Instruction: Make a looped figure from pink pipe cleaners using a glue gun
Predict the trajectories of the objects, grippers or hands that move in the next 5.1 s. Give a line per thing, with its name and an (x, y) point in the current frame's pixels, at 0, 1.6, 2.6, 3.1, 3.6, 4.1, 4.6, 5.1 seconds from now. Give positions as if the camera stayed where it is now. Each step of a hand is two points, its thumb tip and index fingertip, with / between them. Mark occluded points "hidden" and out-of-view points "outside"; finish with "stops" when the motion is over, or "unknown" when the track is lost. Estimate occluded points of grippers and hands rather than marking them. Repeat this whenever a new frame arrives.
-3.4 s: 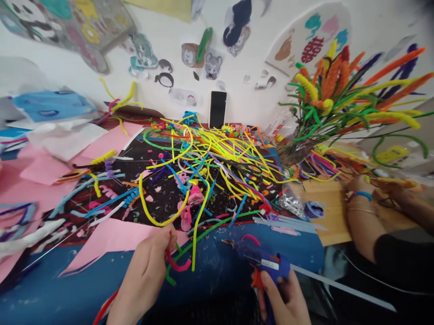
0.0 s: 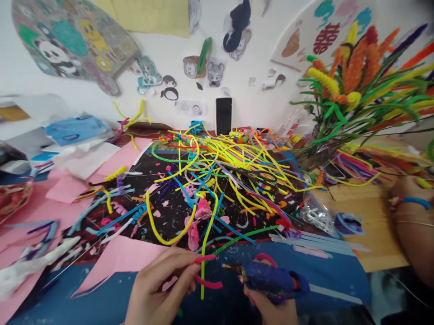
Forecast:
curved pink pipe cleaner: (199, 279) (183, 302) (182, 310) (180, 316) (190, 308) (184, 306) stops
blue hot glue gun: hidden (263, 281) (268, 289) (266, 291) (279, 303) (274, 307) stops
left hand: (196, 264)/(205, 261) (184, 277)/(190, 280) (182, 282)/(191, 284) (180, 283)/(189, 286) (191, 270)/(195, 277) (187, 270)/(190, 278) stops

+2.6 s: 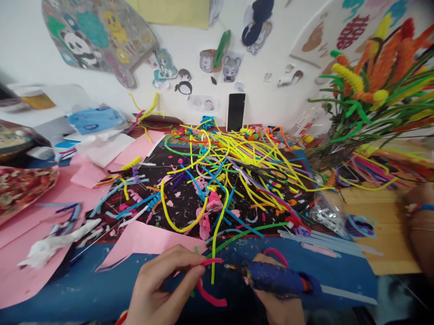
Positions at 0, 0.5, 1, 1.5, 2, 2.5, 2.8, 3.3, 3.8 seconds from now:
blue hot glue gun: (279, 279) (277, 280) (290, 293) (286, 294) (285, 292) (285, 292) stops
left hand: (200, 264)/(208, 266) (198, 264)/(206, 268) (207, 254)/(209, 262) stops
right hand: (248, 267)/(251, 282) (248, 269)/(254, 285) (254, 274)/(259, 289) (258, 271)/(263, 291) (254, 269)/(260, 290) (255, 272)/(259, 289) (254, 273)/(259, 293) (253, 273)/(255, 287) (252, 277)/(254, 291)

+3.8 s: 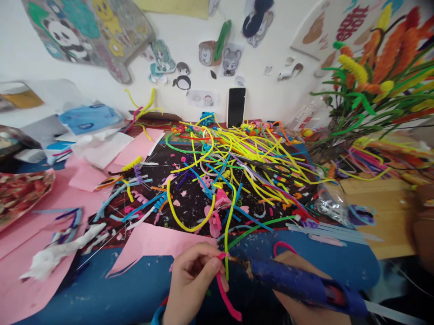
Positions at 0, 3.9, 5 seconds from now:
curved pink pipe cleaner: (221, 289) (210, 266) (210, 266)
blue hot glue gun: (302, 285) (306, 299) (304, 300)
left hand: (222, 254)/(222, 261) (202, 240)/(203, 237) (202, 240)/(204, 238)
right hand: (270, 272)/(274, 286) (273, 282)/(286, 305) (270, 291)/(285, 303)

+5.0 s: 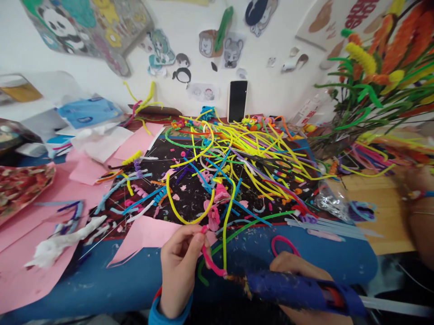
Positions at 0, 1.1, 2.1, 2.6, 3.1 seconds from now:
curved pink pipe cleaner: (207, 258) (209, 264) (144, 260) (76, 299) (86, 303)
blue hot glue gun: (300, 292) (300, 295) (274, 227) (174, 224) (174, 220)
left hand: (200, 232)/(203, 231) (205, 234)/(208, 236) (135, 232)/(136, 227) (56, 268)/(63, 253) (68, 273)/(73, 257)
right hand: (267, 282)/(280, 294) (267, 285)/(277, 295) (252, 235)/(258, 222) (198, 232)/(189, 232) (183, 231)/(185, 231)

